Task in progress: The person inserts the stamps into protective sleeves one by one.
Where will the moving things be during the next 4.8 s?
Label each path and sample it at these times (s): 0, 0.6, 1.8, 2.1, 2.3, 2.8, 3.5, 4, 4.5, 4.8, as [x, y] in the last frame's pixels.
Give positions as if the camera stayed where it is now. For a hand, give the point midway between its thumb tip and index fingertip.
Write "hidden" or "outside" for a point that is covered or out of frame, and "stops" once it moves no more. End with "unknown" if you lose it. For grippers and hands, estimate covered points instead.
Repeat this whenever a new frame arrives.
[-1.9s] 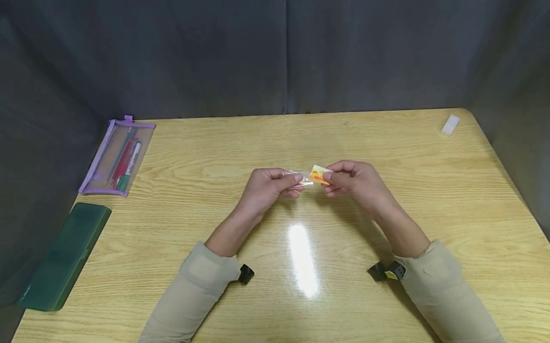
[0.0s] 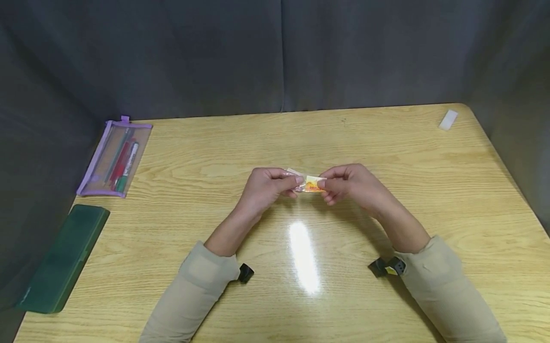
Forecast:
orange and cream stamp: [315, 184] [312, 183] [311, 180] [310, 181] [310, 182] [310, 179] [314, 185] [320, 173] [330, 166] [331, 165]
clear plastic stamp sleeve: [303, 182] [304, 182] [307, 180] [307, 181] [308, 182] [308, 180] [312, 185] [319, 173] [330, 166] [330, 165]
left hand: [302, 180] [304, 182] [302, 176] [301, 176] [301, 177] [301, 176] [304, 184] [310, 172] [319, 163] [320, 163]
right hand: [317, 184] [316, 182] [317, 180] [317, 181] [317, 181] [318, 176] [320, 181] [326, 170] [337, 165] [339, 163]

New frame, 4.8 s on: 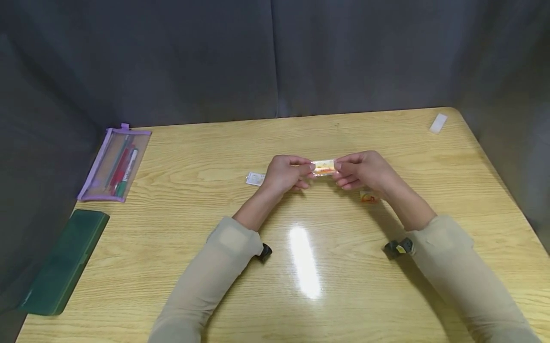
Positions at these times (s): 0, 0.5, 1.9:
right hand: [332, 166] [329, 169] [324, 174]

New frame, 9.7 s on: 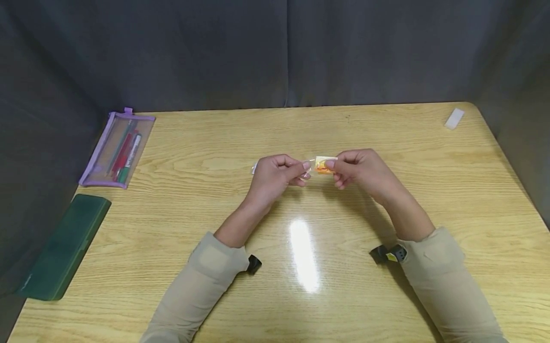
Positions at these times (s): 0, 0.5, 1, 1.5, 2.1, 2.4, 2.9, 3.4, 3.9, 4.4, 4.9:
orange and cream stamp with dark mark: [326, 164] [326, 166] [325, 166] [322, 171] [318, 169] stops

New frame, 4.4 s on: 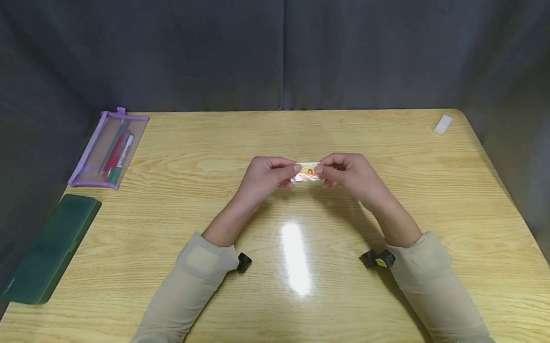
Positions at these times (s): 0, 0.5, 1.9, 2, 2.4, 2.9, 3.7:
orange and cream stamp with dark mark: [308, 171] [308, 172] [309, 166] [310, 167] [321, 165] [346, 163] [352, 168]
clear plastic stamp sleeve: [306, 172] [306, 173] [309, 167] [310, 168] [320, 166] [345, 164] [351, 168]
left hand: [301, 168] [301, 169] [299, 165] [299, 166] [308, 165] [331, 162] [339, 168]
right hand: [316, 171] [316, 169] [322, 165] [323, 166] [332, 162] [352, 161] [358, 166]

